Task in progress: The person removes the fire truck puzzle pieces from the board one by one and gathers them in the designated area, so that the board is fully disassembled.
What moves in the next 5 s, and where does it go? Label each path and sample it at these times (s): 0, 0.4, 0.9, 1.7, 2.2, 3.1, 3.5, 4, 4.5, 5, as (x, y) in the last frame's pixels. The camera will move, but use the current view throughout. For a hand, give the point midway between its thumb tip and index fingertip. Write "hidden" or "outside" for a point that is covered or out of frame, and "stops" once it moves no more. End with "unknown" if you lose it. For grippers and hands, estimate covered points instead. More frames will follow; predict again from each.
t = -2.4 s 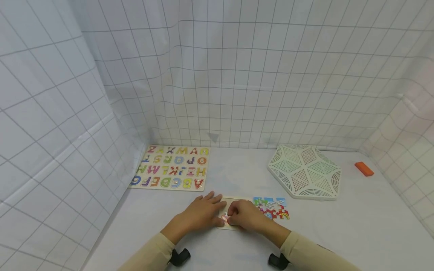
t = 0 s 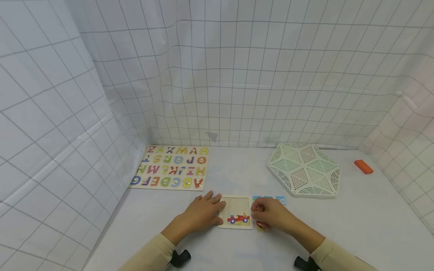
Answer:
puzzle piece with red truck body and blue wheel: (233, 220) (233, 221) (232, 220) (235, 217) (266, 211) (272, 224) stops
right hand: (244, 215) (227, 221) (228, 221) (231, 215) (263, 206) (267, 217) (260, 214) (269, 226) (268, 226) (268, 216)

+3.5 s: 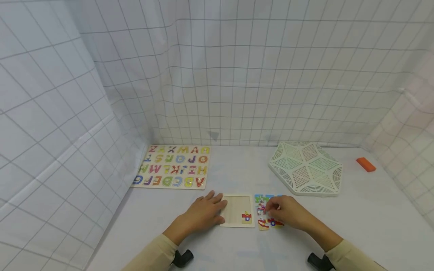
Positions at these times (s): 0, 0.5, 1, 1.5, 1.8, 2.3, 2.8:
right hand: (262, 213) (271, 224) (270, 224) (270, 214) (265, 181) (237, 210) (239, 215)

